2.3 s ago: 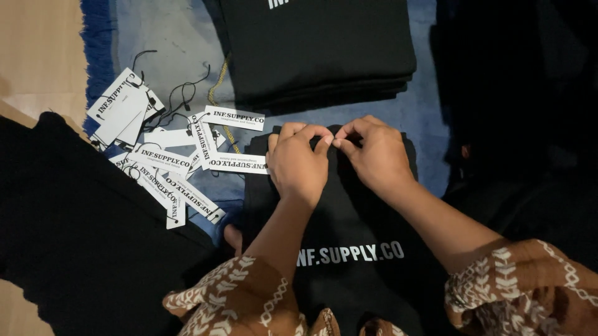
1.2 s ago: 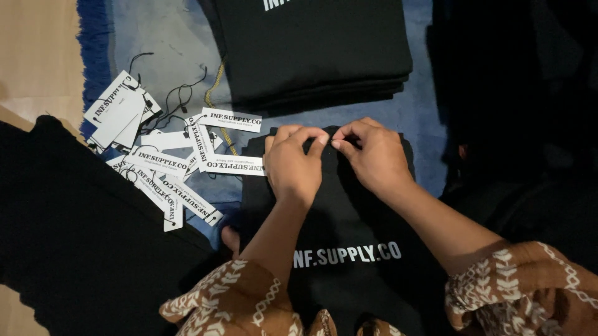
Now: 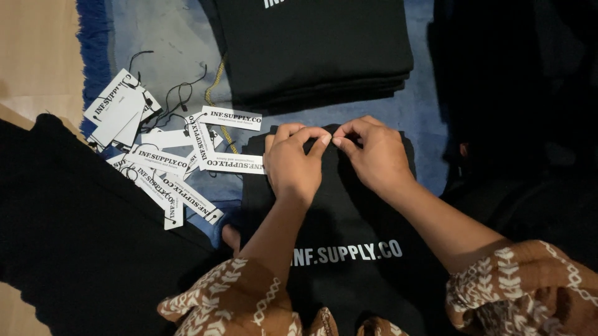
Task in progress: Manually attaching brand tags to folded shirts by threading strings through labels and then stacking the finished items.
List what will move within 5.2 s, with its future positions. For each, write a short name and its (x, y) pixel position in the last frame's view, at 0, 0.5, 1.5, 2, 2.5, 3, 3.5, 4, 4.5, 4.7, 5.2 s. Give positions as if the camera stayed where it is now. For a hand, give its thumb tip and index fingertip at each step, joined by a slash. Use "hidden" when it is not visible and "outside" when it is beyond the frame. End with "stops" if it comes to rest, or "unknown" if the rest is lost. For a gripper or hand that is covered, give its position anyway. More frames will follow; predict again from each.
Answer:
white brand tag with black string: (236, 163) (236, 164) (236, 163) (237, 162) (236, 163) (237, 163) (236, 164) (236, 164) (241, 165) (242, 163) (251, 158)
right hand: (340, 141)/(342, 138) (340, 141)/(341, 138) (341, 144)/(343, 143) (341, 141)/(344, 141) (339, 145)/(344, 137) (342, 145)/(344, 140) (344, 147)/(344, 140) (344, 144)/(342, 139) (346, 143)/(347, 147) (347, 137)/(349, 142) (390, 125)/(388, 121)

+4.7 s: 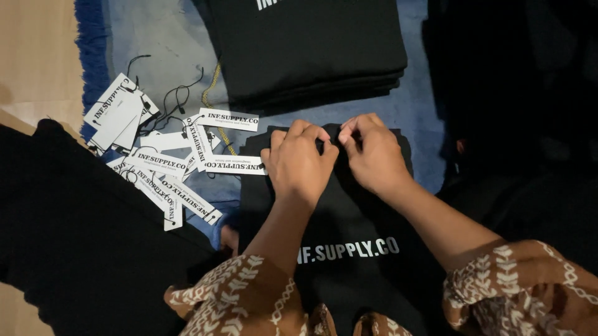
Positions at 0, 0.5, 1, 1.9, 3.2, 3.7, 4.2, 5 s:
white brand tag with black string: (237, 165) (247, 160) (263, 162) (329, 162) (317, 148) stops
left hand: (325, 146)/(324, 147) (318, 140)/(316, 143) (313, 141)/(311, 145) (343, 194)/(317, 141) (322, 151)/(324, 140) (320, 150)/(324, 143) stops
right hand: (343, 137)/(345, 142) (386, 125)/(384, 120) (424, 114)/(424, 112) (350, 160)/(348, 145) (322, 178)/(334, 169) (314, 185)/(325, 177) (309, 191)/(332, 180) (329, 171)/(343, 142)

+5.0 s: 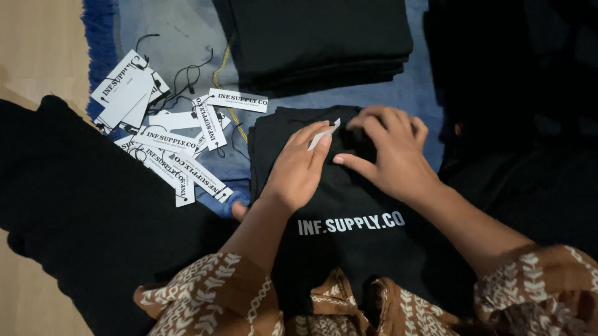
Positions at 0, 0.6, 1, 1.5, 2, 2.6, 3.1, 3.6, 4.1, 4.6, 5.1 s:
white brand tag with black string: (324, 135) (323, 133) (329, 136) (341, 143) stops
left hand: (328, 135)/(330, 132) (329, 134)/(330, 128) (337, 147)/(330, 128) (349, 164)/(339, 132) (354, 156)/(338, 133) (338, 161)/(335, 132) (310, 136)/(300, 111) (310, 146)/(307, 119) (317, 145)/(310, 108) (319, 144)/(315, 95) (314, 142)/(309, 99)
right hand: (338, 159)/(353, 129) (338, 170)/(344, 120) (339, 170)/(344, 135) (348, 169)/(343, 147) (345, 159)/(339, 146) (364, 149)/(359, 137) (360, 133)/(368, 105) (361, 148)/(361, 110) (360, 154)/(348, 112) (363, 156)/(349, 109) (361, 159)/(351, 111)

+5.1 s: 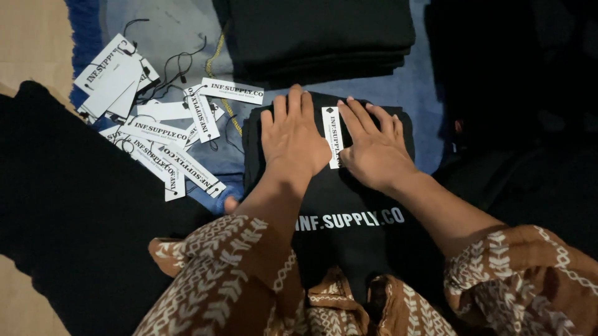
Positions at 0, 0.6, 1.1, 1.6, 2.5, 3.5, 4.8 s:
white brand tag with black string: (334, 137) (334, 137) (334, 137) (326, 134) (322, 125) stops
left hand: (308, 136)/(303, 93) (308, 129)/(302, 99) (344, 165)/(329, 118) (343, 150)/(329, 123) (325, 133)/(325, 125) stops
right hand: (354, 153)/(345, 106) (356, 149)/(349, 103) (353, 146)/(346, 110) (351, 147)/(340, 129) (353, 159)/(328, 141) (324, 152)/(329, 142) (319, 150)/(322, 156)

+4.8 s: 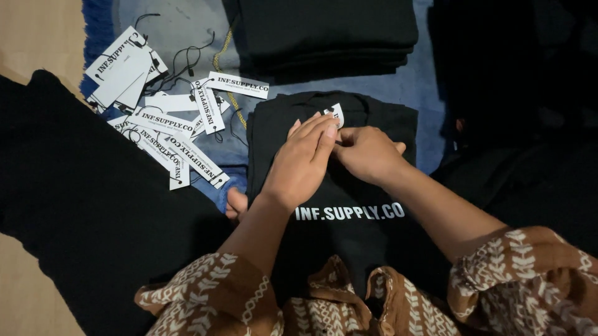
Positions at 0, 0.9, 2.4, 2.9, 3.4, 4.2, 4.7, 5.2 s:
white brand tag with black string: (335, 120) (345, 134) (334, 138) (334, 138) (334, 138) (327, 141) (329, 139) (331, 124)
left hand: (335, 130)/(338, 122) (341, 148)/(339, 119) (267, 124)/(235, 108) (272, 123)/(250, 100) (280, 122)/(257, 101) (280, 123)/(258, 98) (298, 124)/(284, 119) (283, 105)/(251, 97)
right hand: (331, 146)/(333, 152) (371, 127)/(381, 97) (405, 115)/(419, 116) (402, 116)/(408, 113) (385, 139)/(403, 106) (392, 138)/(414, 108) (395, 113)/(406, 98) (401, 104)/(430, 93)

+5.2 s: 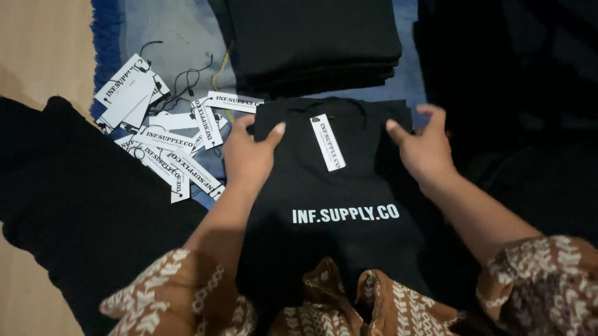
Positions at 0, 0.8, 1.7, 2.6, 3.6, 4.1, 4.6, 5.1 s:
white brand tag with black string: (327, 143) (320, 136) (287, 18) outside outside outside hidden hidden
folded black logo shirt: (344, 205) (339, 197) (308, 111) (304, 40) outside stops
left hand: (281, 126)/(250, 119) (290, 150)/(260, 97) (239, 45)/(243, 20) (237, 35)/outside (244, 31)/(234, 0) (293, 102)/(268, 69) (326, 176)/(316, 149) (316, 171)/(313, 145)
right hand: (393, 122)/(420, 111) (376, 139)/(379, 126) (382, 47)/(367, 29) (372, 33)/outside (368, 36)/outside (336, 98)/(356, 68) (323, 179)/(323, 154) (323, 174)/(319, 147)

